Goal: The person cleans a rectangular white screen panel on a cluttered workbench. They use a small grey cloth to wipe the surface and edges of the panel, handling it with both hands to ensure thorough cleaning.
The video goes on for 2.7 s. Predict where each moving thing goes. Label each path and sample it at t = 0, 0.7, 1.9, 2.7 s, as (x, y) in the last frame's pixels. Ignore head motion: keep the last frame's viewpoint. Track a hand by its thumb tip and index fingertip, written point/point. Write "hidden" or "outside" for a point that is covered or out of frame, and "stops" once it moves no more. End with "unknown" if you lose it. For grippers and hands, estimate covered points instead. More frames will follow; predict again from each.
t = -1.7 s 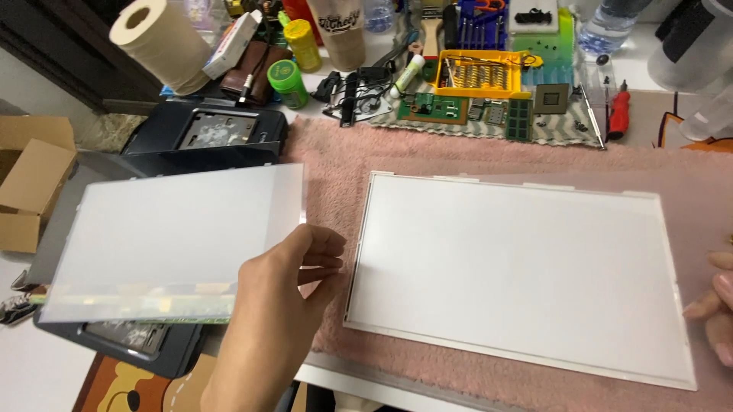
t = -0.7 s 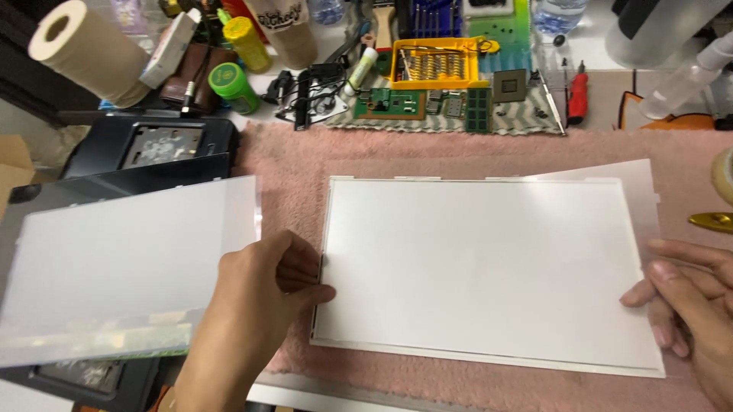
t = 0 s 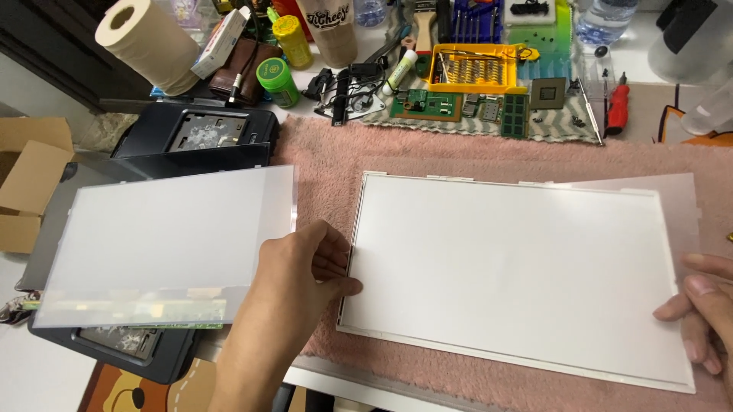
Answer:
left hand: (354, 293)/(345, 263) (361, 221)/(368, 206) (377, 202)/(367, 179) (373, 205)/(368, 177)

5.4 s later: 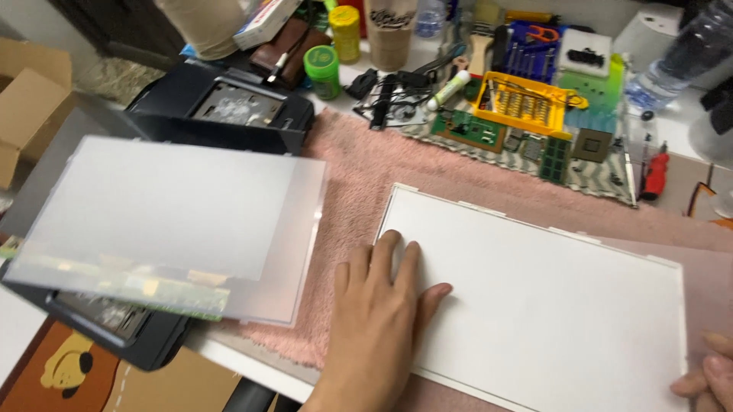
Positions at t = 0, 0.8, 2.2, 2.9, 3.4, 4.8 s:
thin translucent white film sheet: (533, 326) (501, 311) (499, 298) (504, 311) (500, 315) (510, 295)
left hand: (449, 288)/(413, 253) (431, 281)/(427, 229) (632, 276)/(637, 242) (628, 290)/(637, 240) outside/(678, 308) (669, 356)/(665, 289)
right hand: (721, 367)/(707, 336) (694, 364)/(696, 334) (698, 375)/(695, 338) outside outside (690, 381)/(673, 319)

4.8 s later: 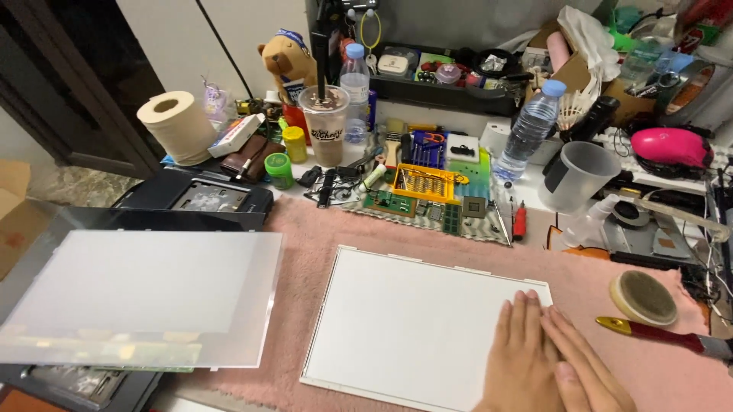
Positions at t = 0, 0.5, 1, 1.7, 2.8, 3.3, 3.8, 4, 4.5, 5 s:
frosted diffuser sheet with dark edge: (149, 298) (149, 298) (149, 298) (149, 298) (149, 298) (149, 298) (149, 298) (149, 298) (149, 298) (240, 275)
left hand: (564, 361)/(549, 308) (462, 327)/(435, 274) (412, 316)/(384, 264) (379, 352)/(389, 343) unknown
right hand: (562, 366)/(544, 323) (540, 372)/(529, 333) (542, 375)/(530, 333) (465, 384)/(451, 342) (621, 359)/(596, 356) (648, 367)/(618, 362) (569, 343)/(554, 340) (543, 341)/(532, 336) (332, 339)/(331, 319) (298, 302)/(302, 295)

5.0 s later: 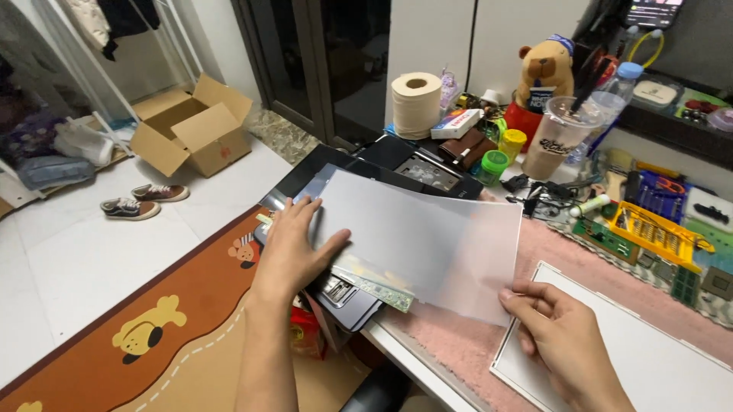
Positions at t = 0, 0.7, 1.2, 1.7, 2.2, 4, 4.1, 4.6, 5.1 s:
frosted diffuser sheet with dark edge: (412, 246) (548, 300) (645, 407) (642, 409) (645, 411) hidden outside outside outside
left hand: (349, 235)/(319, 201) (426, 218)/(444, 227) (542, 334)/(540, 331) (542, 338)/(541, 335) (540, 342)/(540, 337) unknown
right hand: (505, 295)/(505, 290) outside outside outside outside outside outside (699, 407)/outside outside

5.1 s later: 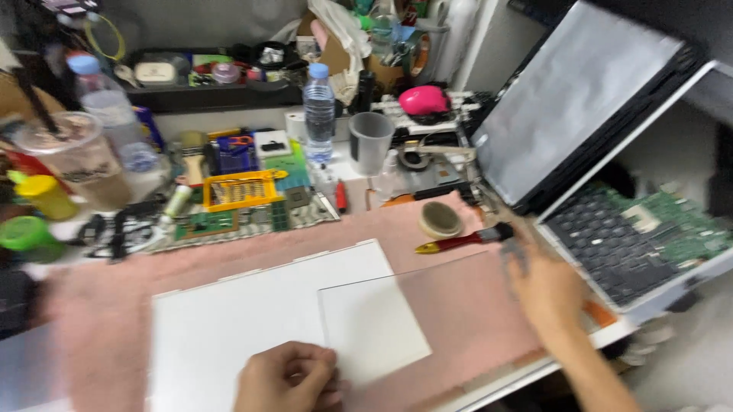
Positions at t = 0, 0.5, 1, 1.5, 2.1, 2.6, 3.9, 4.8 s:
frosted diffuser sheet with dark edge: (429, 332) (463, 331) (452, 325) (445, 315) (461, 322) (506, 233) (417, 330) (459, 332)
small grey cloth: (515, 257) (402, 317) (530, 293) (471, 325) (642, 299) (567, 259) (381, 200) (401, 250)
left hand: (333, 352)/(334, 364) (354, 334)/(356, 343) (347, 318)/(348, 333) (344, 312)/(345, 316) (373, 279)/(372, 299) (487, 135)/(481, 156) (341, 407)/(337, 392) (378, 368)/(380, 371)
right hand: (507, 256)/(520, 248) (379, 319)/(390, 313) (511, 279)/(527, 281) (433, 318)/(443, 319) (592, 280)/(585, 288) (503, 239)/(496, 232) (395, 174)/(405, 170) (408, 224)/(424, 207)

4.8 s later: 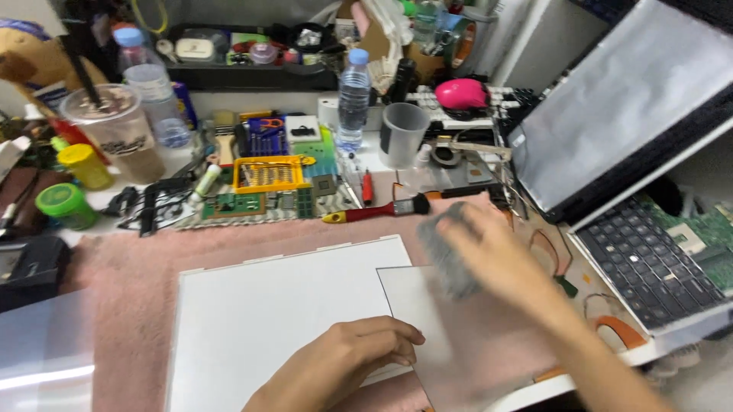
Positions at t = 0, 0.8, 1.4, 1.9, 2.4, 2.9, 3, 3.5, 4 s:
frosted diffuser sheet with dark edge: (487, 338) (489, 331) (468, 328) (481, 320) (472, 310) (391, 339) (368, 349) (331, 347) (309, 335)
small grey cloth: (449, 252) (603, 265) (602, 283) (477, 343) (612, 272) (619, 281) (619, 281) hidden hidden
left hand: (400, 365)/(402, 368) (400, 351)/(407, 356) (376, 336)/(383, 346) (387, 337)/(394, 344) (367, 319)/(373, 334) (259, 365)/(268, 372) (227, 371)/(237, 376) (169, 348)/(177, 350) (156, 344)/(160, 347)
right hand: (439, 221)/(454, 205) (567, 263)/(580, 267) (544, 288)/(545, 283) (438, 341)/(448, 342) (576, 262)/(599, 264) (507, 288)/(496, 278) (493, 287)/(480, 285) (457, 282)/(443, 278) (345, 394)/(325, 371)

